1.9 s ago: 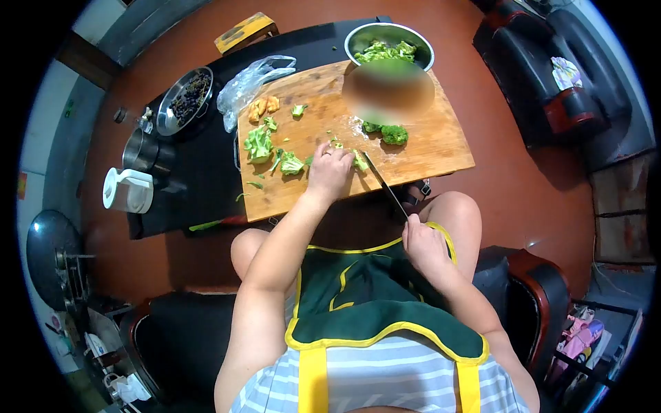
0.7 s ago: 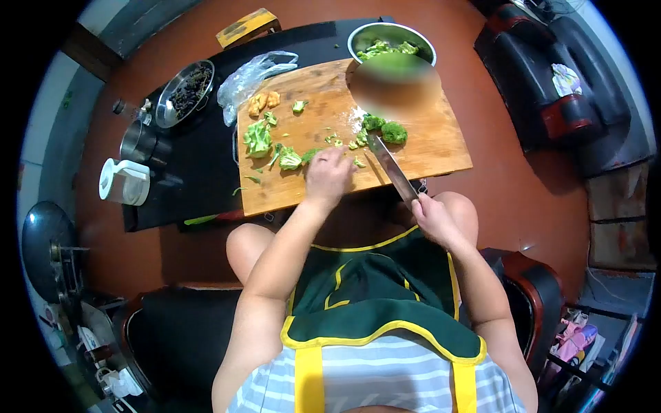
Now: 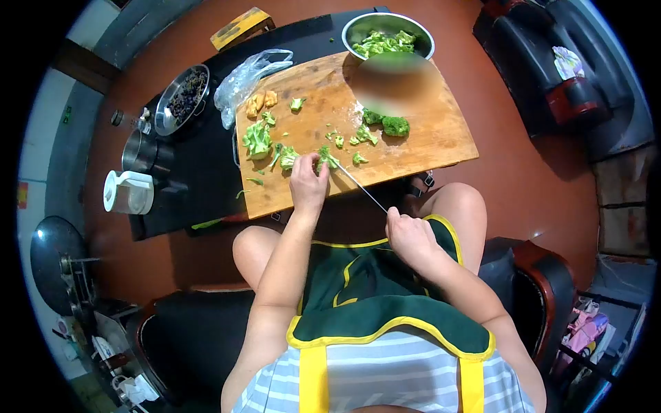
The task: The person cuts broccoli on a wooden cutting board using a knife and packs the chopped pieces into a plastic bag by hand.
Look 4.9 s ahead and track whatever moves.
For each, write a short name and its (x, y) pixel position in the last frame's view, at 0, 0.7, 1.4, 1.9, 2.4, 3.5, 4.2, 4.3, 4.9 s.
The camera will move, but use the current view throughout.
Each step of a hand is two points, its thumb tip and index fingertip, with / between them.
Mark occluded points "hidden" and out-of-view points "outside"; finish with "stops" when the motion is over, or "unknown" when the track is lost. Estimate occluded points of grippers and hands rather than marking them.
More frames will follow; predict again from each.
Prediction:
kitchen knife: (366, 191) (367, 176) (357, 196) (361, 184) (359, 203) (360, 193) (397, 161) (398, 162) (371, 178)
green broccoli floret: (325, 158) (323, 165) (322, 164) (318, 170) (317, 173) (308, 176) hidden hidden hidden
handful of chopped broccoli: hidden (335, 139) (334, 140) (331, 143) (330, 143) (331, 145) (348, 145) (350, 145) (346, 138)
left hand: (323, 163)/(316, 157) (319, 168)/(314, 160) (318, 172)/(311, 167) (318, 177)/(314, 170) (317, 178)/(310, 172) (304, 184)/(302, 182) (347, 149)/(334, 133) (339, 155)/(330, 144) (351, 137)/(340, 128)
right hand: (392, 223)/(397, 221) (389, 201)/(396, 202) (391, 229)/(393, 224) (383, 205)/(388, 205) (390, 230)/(396, 228) (384, 209)/(386, 212) (416, 193)/(423, 196) (414, 189)/(418, 193) (380, 189)/(379, 196)

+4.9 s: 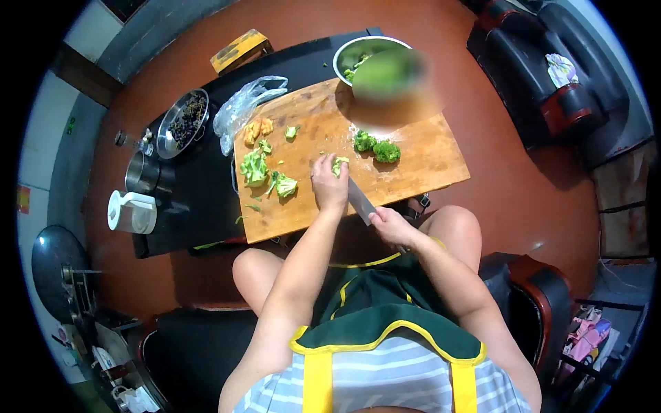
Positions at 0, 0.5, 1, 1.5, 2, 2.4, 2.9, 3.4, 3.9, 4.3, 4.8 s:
kitchen knife: (362, 204) (409, 94) (424, 139) (353, 197) (352, 206) (353, 205) (362, 209) (355, 221) (350, 214) (357, 215) (353, 220)
thick-stemmed broccoli floret: (285, 185) (285, 185) (285, 185) (313, 182) (318, 179) (321, 180) (317, 193) (321, 192) (321, 187) (316, 195) (318, 195)
handful of chopped broccoli: (339, 165) (378, 56) hidden hidden hidden hidden hidden hidden hidden hidden hidden
left hand: (343, 165)/(333, 156) (385, 34)/(372, 34) (278, 134)/(280, 129) (310, 194)/(308, 166) (318, 188)/(311, 174) (318, 189)/(311, 174) (313, 200)/(307, 186) (314, 195)/(309, 187) (311, 195)/(308, 187) (309, 204)/(306, 194) (310, 201)/(306, 195)
right hand: (371, 214)/(371, 221) (416, 111)/(412, 121) (430, 158)/(432, 162) (380, 227)/(389, 228) (383, 235)/(389, 235) (383, 230)/(388, 230) (386, 235)/(396, 237) (386, 251)/(392, 249) (376, 238)/(382, 234) (383, 240)/(392, 240) (390, 242)/(392, 239)

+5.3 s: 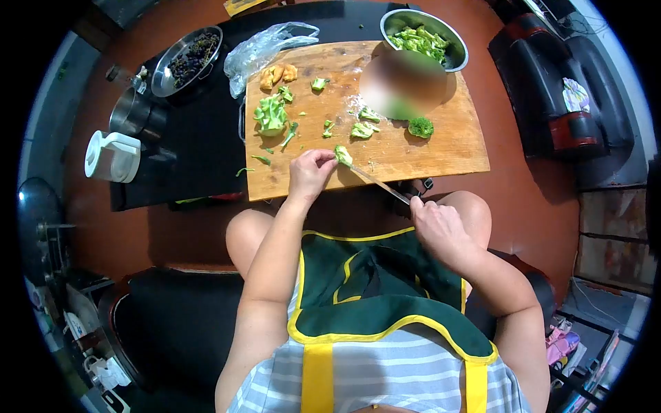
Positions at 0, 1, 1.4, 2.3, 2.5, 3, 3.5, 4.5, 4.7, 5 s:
kitchen knife: (384, 187) (390, 178) (398, 181) (389, 180) (393, 172) (379, 188) (372, 184) (384, 179) (370, 180) (366, 187)
thick-stemmed broccoli floret: (343, 156) (326, 157) hidden hidden hidden (350, 148) (344, 140) (324, 157) (327, 157) (329, 157)
left hand: (334, 161)/(330, 156) (320, 161)/(317, 151) (344, 157)/(337, 147) (351, 142)/(346, 141) (344, 141)/(341, 146) (346, 148)/(343, 146) (341, 152)/(338, 152) (281, 147)/(281, 136) (323, 160)/(318, 150) (328, 164)/(323, 157)
right hand: (422, 214)/(423, 211) (418, 201)/(422, 208) (428, 208)/(435, 210) (410, 208)/(417, 213) (412, 206)/(419, 211) (395, 216)/(396, 227) (391, 220)/(399, 221) (403, 212)/(411, 215) (392, 212)/(400, 217) (387, 217)/(395, 222)

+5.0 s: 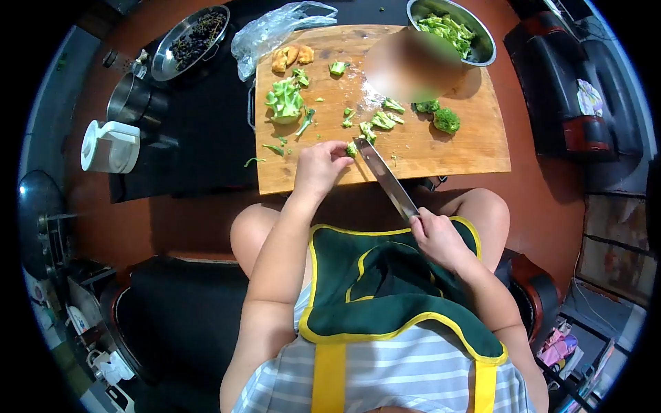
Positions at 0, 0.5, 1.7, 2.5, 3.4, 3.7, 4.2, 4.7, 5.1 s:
kitchen knife: (390, 184) (381, 186) (421, 161) (435, 179) (409, 187) (372, 169) (441, 161) (445, 160) (436, 167)
left hand: (349, 156)/(343, 148) (339, 153)/(335, 147) (295, 143)/(295, 137) (336, 135)/(349, 128) (344, 148)/(343, 144) (314, 146)/(308, 145) (332, 144)/(334, 134) (386, 129)/(378, 109) (381, 131)/(382, 121)
right hand: (411, 218)/(418, 223) (401, 219)/(408, 223) (435, 201)/(439, 204) (449, 217)/(449, 223) (424, 212)/(431, 214) (403, 206)/(411, 205) (451, 201)/(455, 205) (457, 202)/(459, 207) (450, 206)/(453, 210)

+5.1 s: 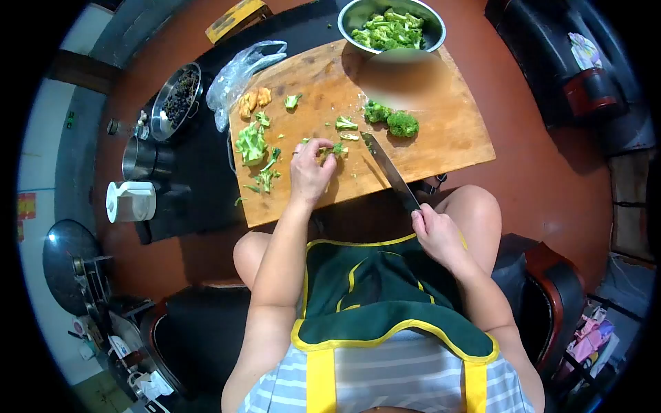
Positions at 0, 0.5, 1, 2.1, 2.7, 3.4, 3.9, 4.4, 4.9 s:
kitchen knife: (393, 177) (387, 182) (353, 207) (348, 201) (356, 203) (335, 194) (334, 199) (327, 185) (327, 200)
cut broccoli floret: (337, 151) (335, 162) (303, 179) (305, 182) (279, 190) (290, 173) (300, 166) (292, 172) (280, 172)
left hand: (330, 155)/(328, 145) (332, 170)/(314, 154) (300, 181)/(282, 171) (303, 185)/(285, 176) (278, 195)/(254, 186) (287, 179)/(268, 174) (298, 171)/(279, 167) (290, 175)/(271, 171) (278, 178)/(254, 176)
right hand: (415, 214)/(421, 218) (408, 224)/(414, 226) (384, 239)/(390, 235) (379, 228)/(387, 228) (380, 240)/(390, 241) (363, 233)/(366, 225) (364, 235)/(369, 230) (350, 208)/(360, 211) (357, 234)/(360, 228)

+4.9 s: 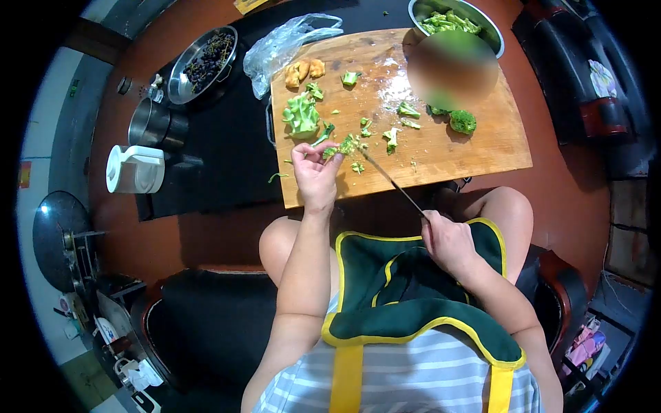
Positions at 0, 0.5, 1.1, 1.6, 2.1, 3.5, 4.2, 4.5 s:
kitchen knife: (395, 185) (386, 184) (382, 179) (395, 163) (373, 166) (410, 179) (451, 166) (440, 164)
broccoli floret slice: (408, 109) (408, 109) (408, 109) (408, 109) (408, 109) (408, 109) (407, 116) (391, 117)
cut broccoli floret: (339, 149) (344, 150) (351, 145) (321, 158) (318, 149) (383, 70) hidden hidden
left hand: (341, 155)/(312, 148) (348, 153)/(326, 150) (353, 153)/(331, 149) (335, 156)/(308, 152) (327, 147)/(302, 148) (389, 80)/(374, 68) (398, 118)/(399, 108) (384, 130)/(376, 120)
right hand: (424, 223)/(427, 217) (418, 221)/(423, 216) (414, 217)/(417, 212) (416, 205)/(424, 207) (399, 207)/(406, 203) (432, 218)/(435, 218) (466, 205)/(469, 207) (460, 205)/(466, 206)

